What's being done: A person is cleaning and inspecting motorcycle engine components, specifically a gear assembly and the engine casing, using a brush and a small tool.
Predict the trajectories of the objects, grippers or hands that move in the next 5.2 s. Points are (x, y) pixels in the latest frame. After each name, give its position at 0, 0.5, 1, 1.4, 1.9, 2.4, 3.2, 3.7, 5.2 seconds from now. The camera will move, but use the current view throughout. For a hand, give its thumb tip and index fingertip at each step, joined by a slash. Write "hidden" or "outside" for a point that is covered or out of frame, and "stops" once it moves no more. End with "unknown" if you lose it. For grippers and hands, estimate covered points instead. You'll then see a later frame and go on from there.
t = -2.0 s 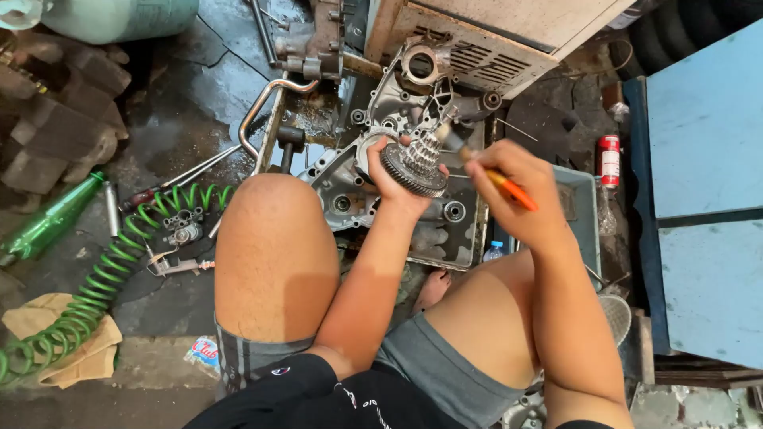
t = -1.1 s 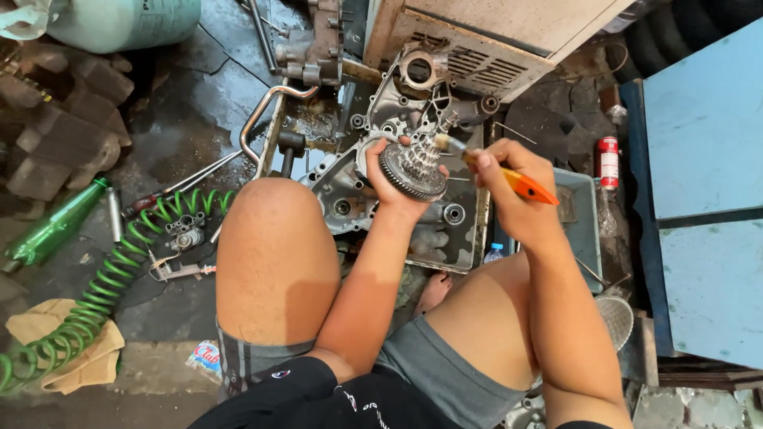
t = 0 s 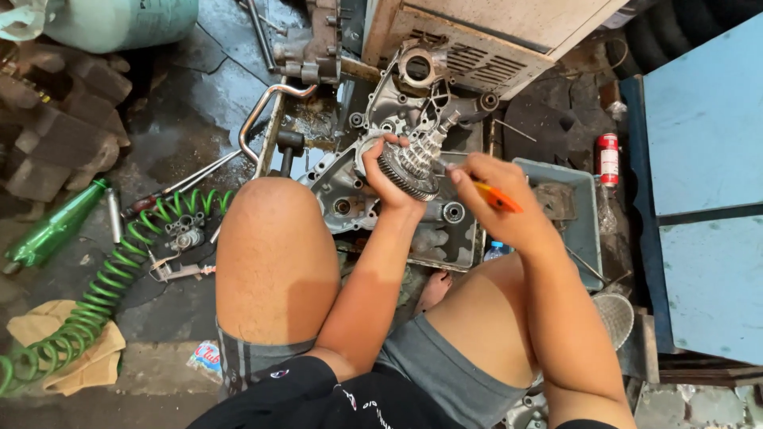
orange-handled paintbrush: (472, 184) (486, 175) (488, 171) (479, 184) (479, 188) (476, 195) (485, 186) (497, 180) (476, 191)
right hand: (452, 174)/(460, 191) (465, 162)/(469, 179) (470, 159)/(472, 182) (460, 174)/(460, 196) (456, 176)/(457, 201) (449, 182)/(456, 210) (464, 172)/(457, 198) (472, 166)/(464, 193) (450, 178)/(454, 200)

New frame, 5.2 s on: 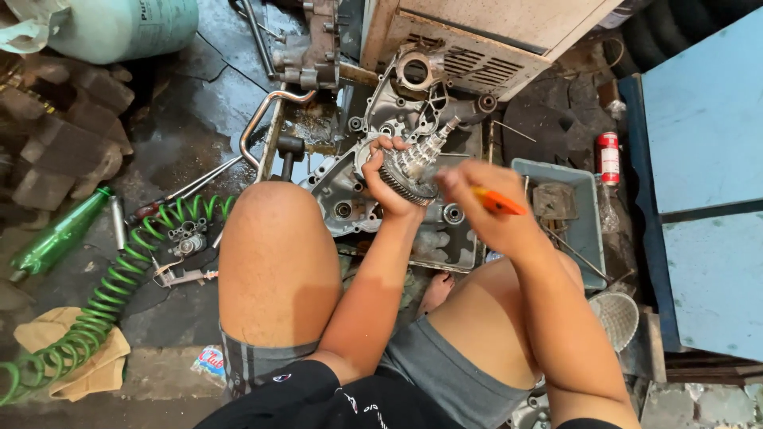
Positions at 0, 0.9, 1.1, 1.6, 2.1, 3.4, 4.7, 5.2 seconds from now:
metal gear cluster on shaft: (414, 166) (418, 166) (413, 167) (413, 165) (421, 169) (442, 189) (406, 169) (406, 171)
orange-handled paintbrush: (470, 191) (486, 177) (478, 183) (473, 192) (502, 151) (473, 163) (458, 178) (459, 183)
left hand: (374, 153)/(383, 148) (380, 149)/(390, 147) (377, 149)/(390, 147) (374, 151)/(391, 147) (385, 152)/(401, 147) (405, 151)/(448, 139) (372, 154)/(387, 149) (375, 157)/(397, 157)
right hand: (444, 178)/(448, 200) (471, 162)/(460, 176) (461, 174)/(457, 185) (446, 181)/(449, 203) (494, 134)/(478, 146) (471, 150)/(492, 175) (447, 176)/(445, 186) (444, 178)/(437, 192)

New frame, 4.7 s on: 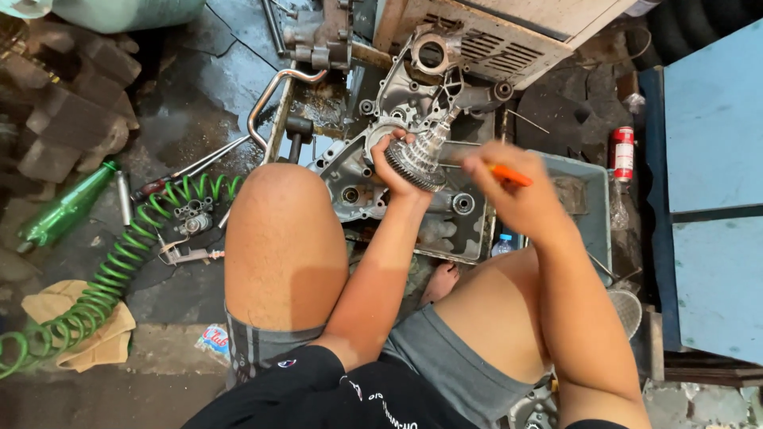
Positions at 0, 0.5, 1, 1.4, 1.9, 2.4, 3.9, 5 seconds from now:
metal gear cluster on shaft: (421, 155) (421, 156) (418, 156) (424, 157) (422, 157) (424, 162) (340, 122) (380, 138)
orange-handled paintbrush: (479, 164) (481, 171) (481, 177) (496, 152) (488, 158) (490, 157) (390, 195) (508, 138)
left hand: (386, 137)/(402, 133) (389, 140)/(413, 141) (388, 138)/(411, 138) (382, 142)/(395, 143) (384, 139)/(393, 141) (389, 141)/(401, 140) (308, 110)/(325, 106) (344, 125)/(363, 125)
right hand: (468, 162)/(465, 172) (465, 164)/(456, 179) (470, 166)/(465, 194) (483, 152)/(468, 154) (474, 153)/(465, 157) (470, 148)/(465, 152) (381, 194)/(387, 198) (513, 130)/(516, 126)

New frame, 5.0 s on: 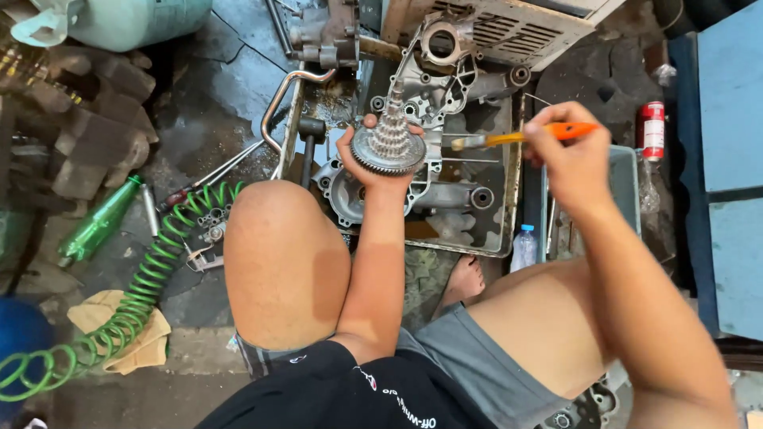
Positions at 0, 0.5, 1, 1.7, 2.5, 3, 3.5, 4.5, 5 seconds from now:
metal gear cluster on shaft: (390, 141) (435, 148) (440, 149) (442, 151) (444, 154) (447, 157) (444, 166) stops
orange-handled paintbrush: (523, 136) (503, 171) (502, 183) (514, 167) (501, 189) (516, 183) (588, 157) (529, 183) (537, 168)
left hand: (352, 130)/(372, 129) (399, 127)/(416, 131) (406, 126)/(424, 131) (411, 125)/(427, 133) (414, 129)/(430, 136) (417, 130)/(435, 133) (418, 138)/(437, 136) stops
right hand: (528, 127)/(532, 123) (491, 175)/(489, 167) (483, 183)/(474, 185) (493, 167)/(489, 169) (480, 186)/(472, 186) (502, 177)/(487, 178) (589, 141)/(559, 143) (517, 179)/(502, 177) (527, 163)/(511, 165)

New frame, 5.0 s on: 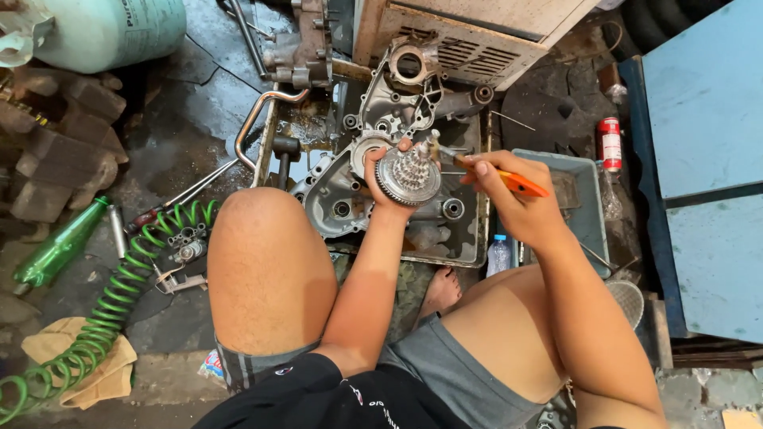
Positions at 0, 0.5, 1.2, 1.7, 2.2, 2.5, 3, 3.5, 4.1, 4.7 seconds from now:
metal gear cluster on shaft: (409, 174) (409, 177) (423, 191) (419, 186) (403, 171) (408, 173) (399, 170) (402, 171) (413, 181) (450, 176)
orange-handled paintbrush: (486, 170) (502, 158) (506, 137) (513, 144) (479, 166) (470, 170) (458, 176) (449, 190) (452, 158) (482, 155)
left hand: (385, 149)/(402, 149) (384, 152)/(404, 151) (410, 157)/(429, 162) (401, 154)/(419, 156) (374, 154)/(392, 154) (379, 157)/(398, 158) (369, 154)/(382, 159) (375, 154)/(389, 157) (388, 154)/(403, 152) (412, 135)/(468, 155)
right hand: (477, 166)/(463, 169) (505, 142)/(479, 153) (510, 104)/(490, 138) (520, 114)/(500, 141) (471, 159)/(460, 164) (458, 165)/(446, 167) (443, 177)/(438, 175) (430, 190)/(429, 195) (440, 159)/(465, 169) (480, 137)/(498, 161)

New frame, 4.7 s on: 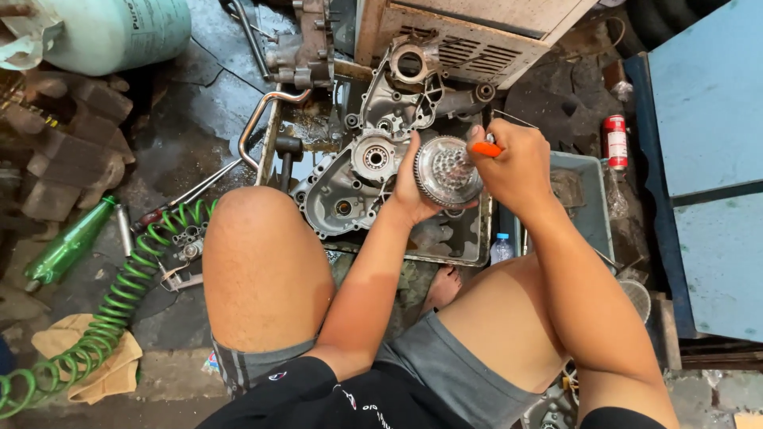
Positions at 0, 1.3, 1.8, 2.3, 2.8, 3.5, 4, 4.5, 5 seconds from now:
metal gear cluster on shaft: (449, 170) (398, 167) (399, 164) (399, 165) (399, 164) (401, 166) stops
orange-handled paintbrush: (480, 149) (474, 179) (447, 172) (453, 166) (456, 171) (463, 155) (474, 155) (477, 156) (482, 160)
left hand: (411, 130)/(467, 149) (355, 156)/(375, 152) (360, 152)/(373, 152) (363, 148)/(377, 152) (360, 150)/(380, 151) (366, 149)/(386, 151) (365, 145)/(393, 144) (374, 141)/(402, 144) (373, 144)/(396, 146)
right hand: (479, 130)/(496, 154) (468, 173)/(453, 173) (431, 170)/(423, 176) (434, 163)/(430, 172) (435, 165)/(429, 180) (450, 150)/(445, 170) (464, 145)/(441, 151) (472, 144)/(452, 152) (465, 148)/(452, 160)

